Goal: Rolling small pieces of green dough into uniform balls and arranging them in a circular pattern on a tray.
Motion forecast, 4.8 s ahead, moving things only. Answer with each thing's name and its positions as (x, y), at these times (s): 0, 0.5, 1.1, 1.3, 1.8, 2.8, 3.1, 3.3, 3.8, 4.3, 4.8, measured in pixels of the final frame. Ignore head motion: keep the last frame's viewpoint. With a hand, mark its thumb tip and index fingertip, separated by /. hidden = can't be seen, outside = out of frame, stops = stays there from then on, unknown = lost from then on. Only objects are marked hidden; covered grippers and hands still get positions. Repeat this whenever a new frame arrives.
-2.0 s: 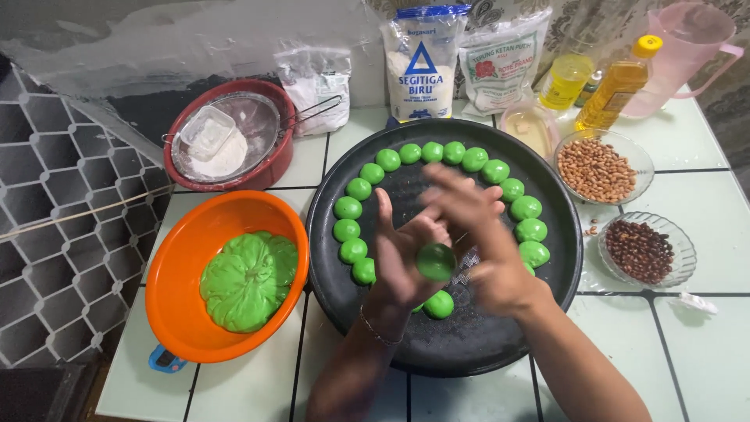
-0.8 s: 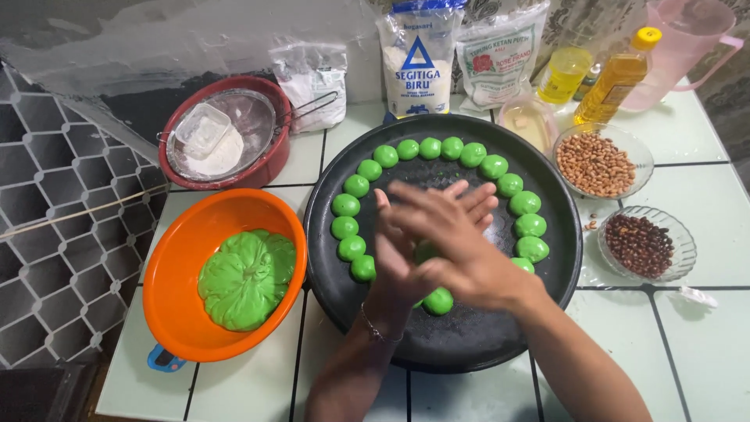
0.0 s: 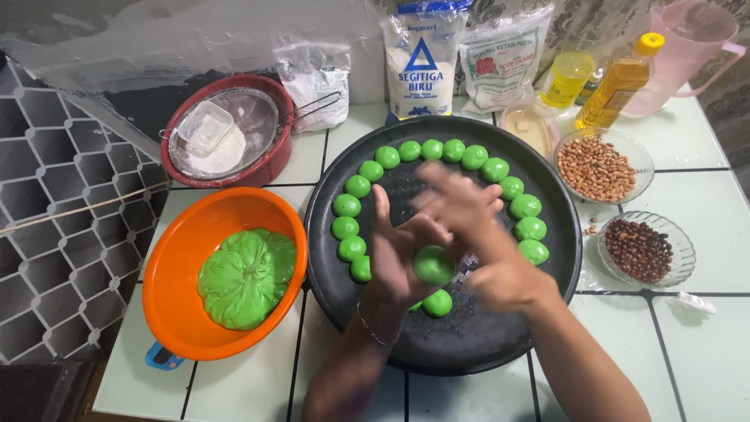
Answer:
green dough ball: (434, 265) (423, 259) (434, 252) (432, 252) hidden hidden hidden (441, 274) (434, 270) (405, 250) (408, 241)
left hand: (371, 189)/(449, 184) (356, 197)/(445, 175) (358, 191)/(451, 167) (360, 201)/(435, 172) (399, 225)/(415, 180) (393, 188)/(454, 174) (403, 272)/(407, 199) (354, 273)/(372, 193) (367, 191)/(457, 177) (330, 184)/(405, 151) (301, 193)/(364, 161)
right hand: (473, 298)/(414, 204) (418, 310)/(397, 217) (403, 312)/(392, 228) (455, 304)/(434, 203) (407, 282)/(388, 199) (414, 309)/(376, 222) (467, 301)/(399, 212) (493, 305)/(410, 208) (515, 243)/(446, 193) (412, 287)/(397, 230) (406, 266)/(396, 220)

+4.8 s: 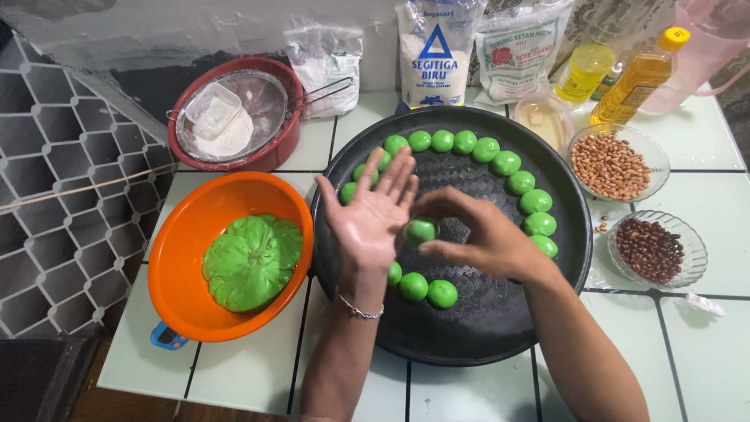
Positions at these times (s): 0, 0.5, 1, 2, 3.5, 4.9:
green dough ball: (421, 231) (432, 262) (435, 267) stops
small green dough piece: hidden hidden hidden hidden (231, 247) (160, 216)
left hand: (313, 178)/(377, 148) (323, 181)/(341, 162) (349, 200)/(334, 184) (344, 200)/(337, 183) (237, 258)/(241, 247) (146, 219)/(148, 201)
right hand: (418, 256)/(409, 209) (434, 273)/(423, 260) (434, 283)/(426, 269) (451, 253)/(432, 255) (251, 280)/(238, 230) (221, 271)/(252, 248)

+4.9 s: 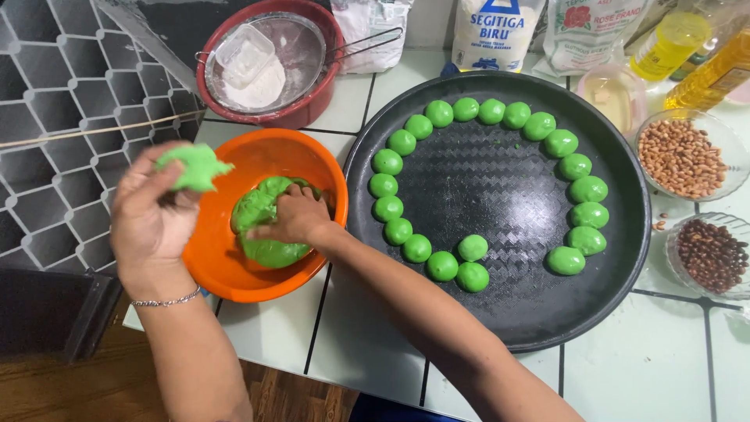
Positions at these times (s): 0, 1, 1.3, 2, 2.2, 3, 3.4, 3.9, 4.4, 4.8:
small green dough piece: (193, 168) (502, 163) (473, 188) (510, 213) (521, 220) (500, 203) (504, 203) hidden hidden hidden
left hand: (180, 170)/(182, 150) (393, 171)/(405, 159) (486, 161)/(509, 151) (438, 157)/(496, 141) (456, 169)/(526, 184) (456, 147)/(538, 135) (520, 154)/(514, 137) (462, 154)/(519, 138) (487, 160)/(560, 164) (460, 156)/(540, 149)
right hand: (250, 230)/(281, 209) (509, 136)/(473, 156) (472, 184)/(459, 141) (489, 236)/(463, 181) (515, 202)/(512, 138) (602, 180)/(610, 111) (541, 218)/(544, 131) (464, 249)/(444, 197) (474, 281)/(446, 215) (480, 236)/(464, 181)

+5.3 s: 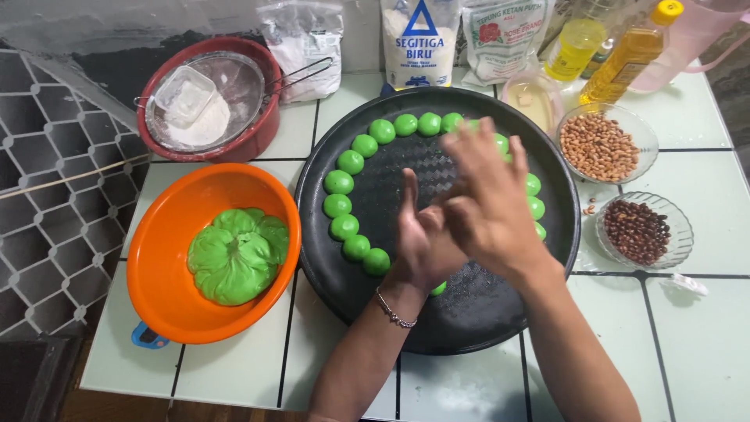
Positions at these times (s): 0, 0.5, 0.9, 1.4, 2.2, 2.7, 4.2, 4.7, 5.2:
small green dough piece: hidden hidden hidden hidden hidden (242, 231) (405, 196) (382, 158) (370, 166)
left hand: (410, 170)/(478, 160) (446, 183)/(474, 174) (315, 224)/(307, 208) (245, 241)/(242, 232) (221, 243)/(223, 239) (242, 221)/(260, 206) (410, 180)/(418, 185) (385, 159)/(403, 143) (342, 151)/(403, 125)
right hand: (458, 206)/(446, 149) (449, 210)/(440, 151) (447, 176)/(460, 136) (363, 220)/(359, 174) (241, 246)/(231, 213) (247, 260)/(240, 219) (541, 115)/(547, 112) (538, 89)/(537, 82) (406, 234)/(383, 196)

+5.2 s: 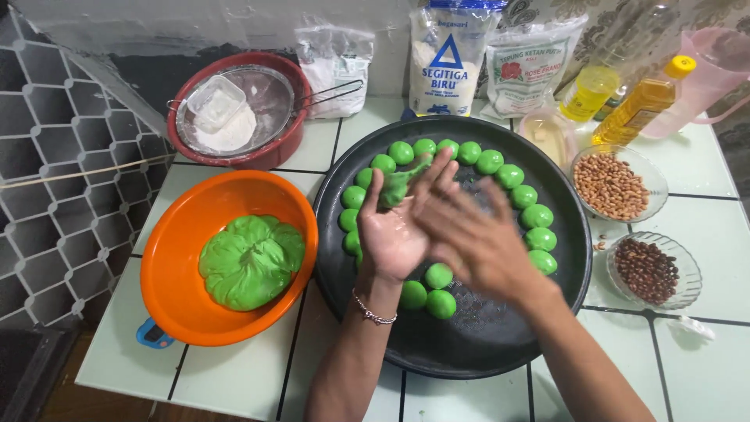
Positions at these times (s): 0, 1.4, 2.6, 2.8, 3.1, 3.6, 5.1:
small green dough piece: (397, 185) hidden (533, 206) (550, 207) (539, 208) hidden hidden
left hand: (374, 168)/(432, 149) (433, 183)/(523, 201) (424, 183)/(503, 188) (422, 182)/(503, 187) (425, 184)/(503, 179) (434, 185)/(504, 179) (428, 189)/(482, 173)
right hand: (430, 253)/(410, 214) (506, 189)/(505, 195) (513, 194)/(518, 181) (527, 184)/(523, 171) (501, 193)/(509, 173) (483, 215)/(471, 215) (459, 237)/(437, 201)

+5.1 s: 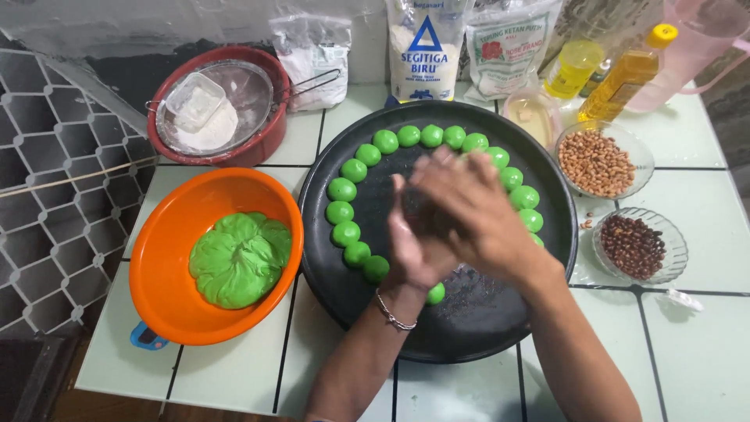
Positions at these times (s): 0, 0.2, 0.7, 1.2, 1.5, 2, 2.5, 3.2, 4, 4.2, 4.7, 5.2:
small green dough piece: hidden hidden hidden (446, 225) (448, 235) (430, 224) (437, 223) (426, 234) (430, 233) (418, 229) (421, 235) (410, 231)
left hand: (402, 177)/(456, 157) (407, 189)/(475, 168) (443, 210)/(452, 204) (447, 216)/(488, 180) (455, 230)/(491, 187) (430, 195)/(467, 173) (461, 232)/(483, 195) (468, 235)/(468, 243) (467, 221)/(473, 224) (458, 220)/(470, 217) (459, 234)/(457, 226) (418, 187)/(426, 221)
right hand: (430, 224)/(406, 188) (398, 257)/(375, 217) (438, 201)/(444, 142) (465, 204)/(467, 170) (476, 188)/(475, 182) (474, 189)/(478, 168) (447, 243)/(468, 139) (452, 266)/(471, 142) (448, 274)/(448, 164) (458, 259)/(454, 163) (474, 246)/(468, 231) (472, 213)/(469, 208)

